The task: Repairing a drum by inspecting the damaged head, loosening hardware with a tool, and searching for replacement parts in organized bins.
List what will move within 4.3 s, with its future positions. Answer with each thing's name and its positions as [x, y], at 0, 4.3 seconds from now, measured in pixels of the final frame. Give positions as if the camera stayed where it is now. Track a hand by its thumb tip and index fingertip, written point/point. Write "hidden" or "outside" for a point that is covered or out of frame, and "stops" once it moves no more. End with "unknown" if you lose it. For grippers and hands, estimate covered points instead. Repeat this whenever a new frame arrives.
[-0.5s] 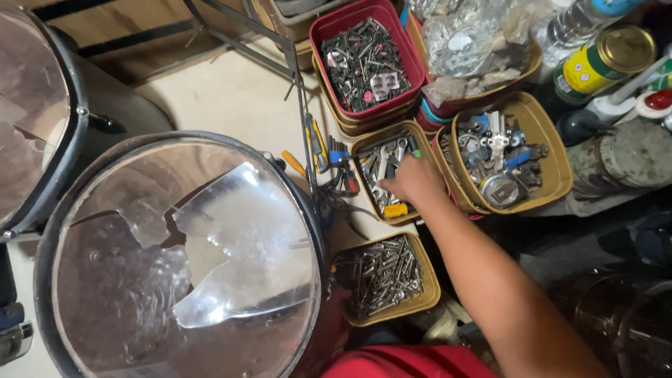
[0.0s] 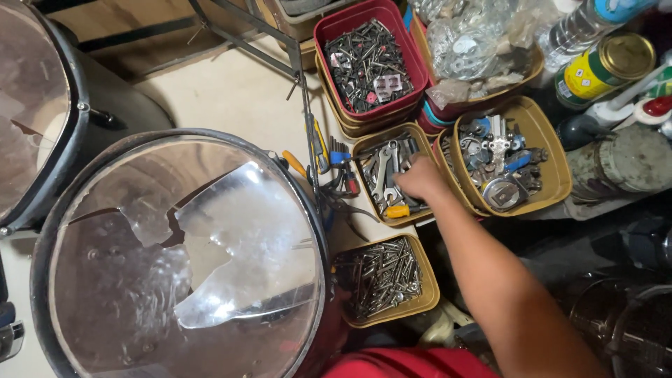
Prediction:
right hand: [397, 176]/[406, 169] [395, 138]/[392, 146]

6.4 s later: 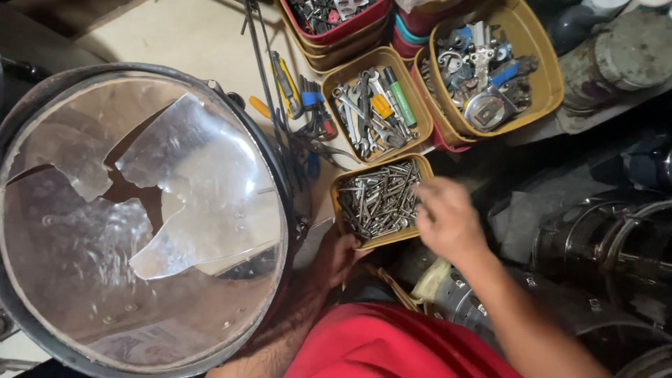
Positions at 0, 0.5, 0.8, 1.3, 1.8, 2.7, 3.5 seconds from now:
tan tub of metal tension rods: [382, 202] [386, 198] [388, 202] [387, 199] [391, 200] [375, 217] [371, 223]
left hand: [364, 240]/[363, 218] [358, 238]/[357, 214] [361, 236]/[360, 214] [360, 238]/[358, 220] [360, 237]/[359, 219] [352, 252]/[347, 227] [335, 254]/[342, 244]
right hand: [421, 206]/[417, 188] [373, 219]/[352, 213] [363, 226]/[359, 214] [364, 223]/[359, 212] [357, 223]/[356, 211] [323, 163]/[318, 148] [305, 131]/[307, 122]

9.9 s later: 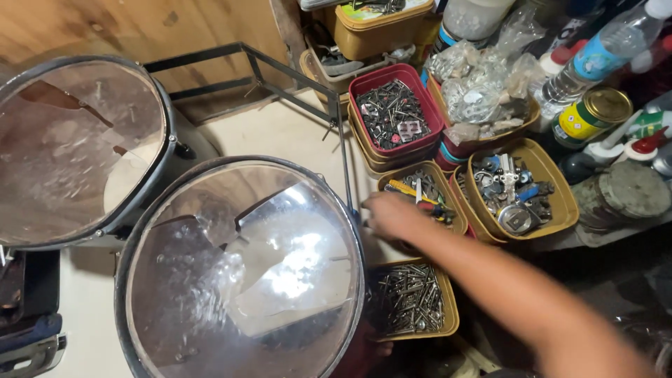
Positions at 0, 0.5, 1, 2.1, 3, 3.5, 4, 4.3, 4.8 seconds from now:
tan tub of metal tension rods: hidden hidden [410, 298] [423, 219] stops
metal drum key: hidden hidden hidden [412, 297] outside outside outside outside hidden
right hand: [368, 225]/[374, 218] [365, 217]/[368, 210] [427, 217]/[430, 210] [429, 266]/[437, 274] outside/[363, 369] outside outside outside outside

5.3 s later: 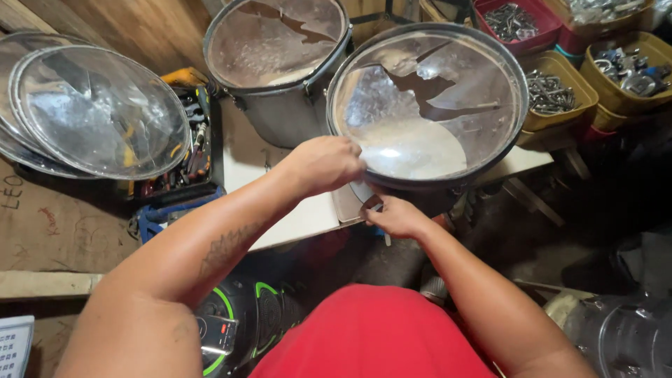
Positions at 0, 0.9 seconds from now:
left hand: [359, 172]/[350, 173] [346, 151]/[343, 146]

